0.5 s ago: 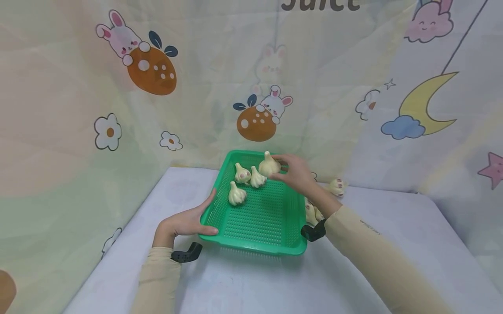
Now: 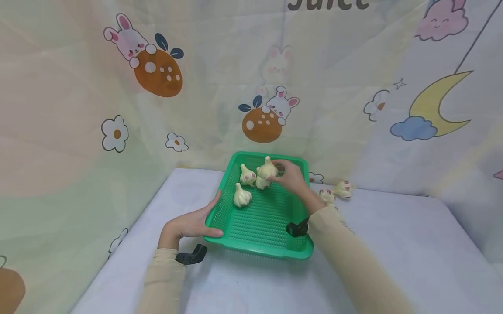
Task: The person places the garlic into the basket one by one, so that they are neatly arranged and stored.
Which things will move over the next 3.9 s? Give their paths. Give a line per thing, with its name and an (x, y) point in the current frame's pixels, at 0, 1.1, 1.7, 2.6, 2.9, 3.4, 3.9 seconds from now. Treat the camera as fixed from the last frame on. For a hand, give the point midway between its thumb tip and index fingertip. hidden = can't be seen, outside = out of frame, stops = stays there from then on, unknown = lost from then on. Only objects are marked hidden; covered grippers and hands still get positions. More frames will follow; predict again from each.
white garlic bulb: (267, 170) (265, 192) stops
right hand: (271, 171) (267, 192) (268, 193) (264, 177) (247, 189) (245, 194) (249, 197)

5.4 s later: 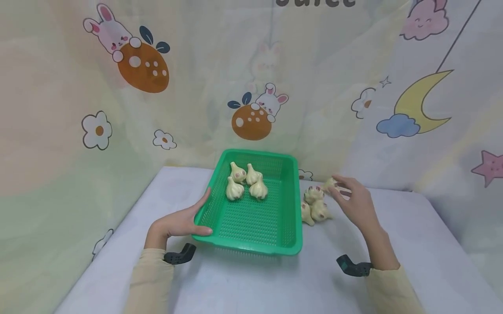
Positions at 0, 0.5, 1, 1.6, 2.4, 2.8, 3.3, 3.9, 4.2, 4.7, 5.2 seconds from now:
garlic bulb with purple marks: (331, 185) (331, 185) (333, 187) (332, 187) (338, 189) (346, 192) (345, 195) (349, 193) (354, 183) (342, 177) (313, 178)
right hand: (332, 183) (348, 192) (338, 187) (336, 188) (344, 190) (351, 194) (351, 197) (355, 193) (360, 184) (349, 177) (317, 178)

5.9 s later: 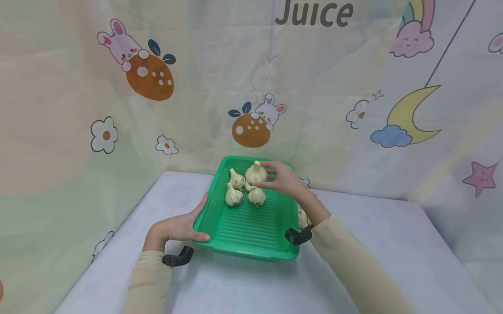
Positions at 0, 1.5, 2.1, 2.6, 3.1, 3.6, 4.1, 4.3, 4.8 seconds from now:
garlic bulb with purple marks: (255, 174) (230, 211) (230, 208) stops
right hand: (259, 176) (237, 216) (238, 213) (237, 211) (234, 206) stops

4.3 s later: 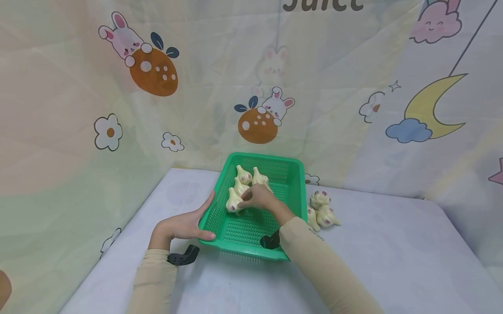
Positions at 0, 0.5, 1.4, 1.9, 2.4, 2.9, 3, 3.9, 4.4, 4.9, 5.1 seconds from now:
garlic bulb with purple marks: (326, 216) (326, 216) (326, 216) (326, 216) (326, 216) (326, 216) (326, 216) (331, 216) (338, 213) (342, 212) (343, 212)
right hand: (241, 205) (241, 205) (252, 192) (309, 192) (348, 211) (355, 214) (355, 214) (351, 213) stops

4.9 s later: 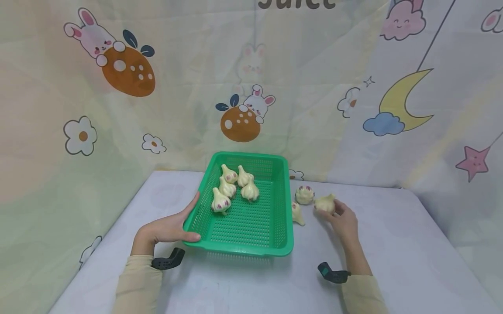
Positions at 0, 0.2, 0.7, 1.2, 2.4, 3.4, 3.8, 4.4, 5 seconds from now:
garlic bulb with purple marks: (325, 205) (326, 205) (327, 204) (327, 199) (309, 194) (298, 195) (294, 196) (278, 200) (273, 195)
right hand: (331, 206) (332, 206) (335, 205) (335, 200) (316, 195) (305, 197) (301, 198) (282, 201) (277, 195)

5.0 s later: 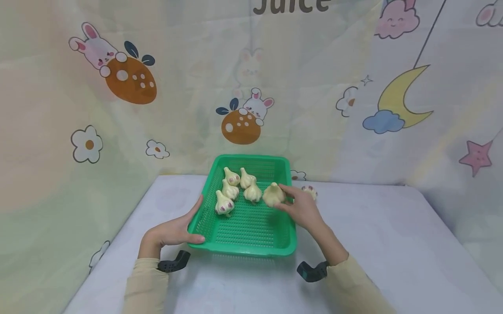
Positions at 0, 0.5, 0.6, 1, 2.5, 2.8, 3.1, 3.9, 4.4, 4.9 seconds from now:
garlic bulb with purple marks: (273, 195) (266, 195) (265, 195) (265, 197) (251, 208) (251, 209) (250, 207) (249, 206) stops
right hand: (278, 196) (271, 195) (270, 195) (268, 198) (255, 212) (253, 210) stops

